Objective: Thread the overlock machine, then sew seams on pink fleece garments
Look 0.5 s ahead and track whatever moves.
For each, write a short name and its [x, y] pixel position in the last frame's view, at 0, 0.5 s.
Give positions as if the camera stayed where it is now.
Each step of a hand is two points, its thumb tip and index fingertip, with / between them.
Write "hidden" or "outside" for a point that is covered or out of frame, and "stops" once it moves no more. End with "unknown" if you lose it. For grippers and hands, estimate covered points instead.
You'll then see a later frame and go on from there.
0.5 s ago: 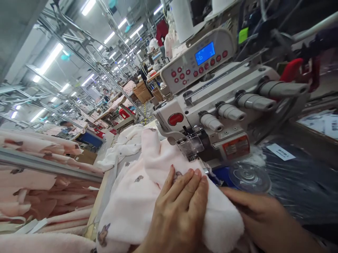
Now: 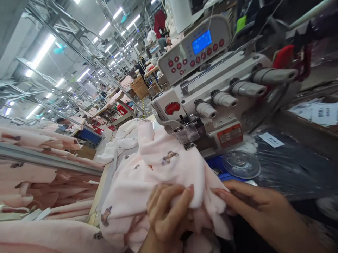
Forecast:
left hand: [180, 196]/[192, 190] [210, 209]/[219, 197]
right hand: [213, 189]/[213, 199] [220, 204]/[218, 203]

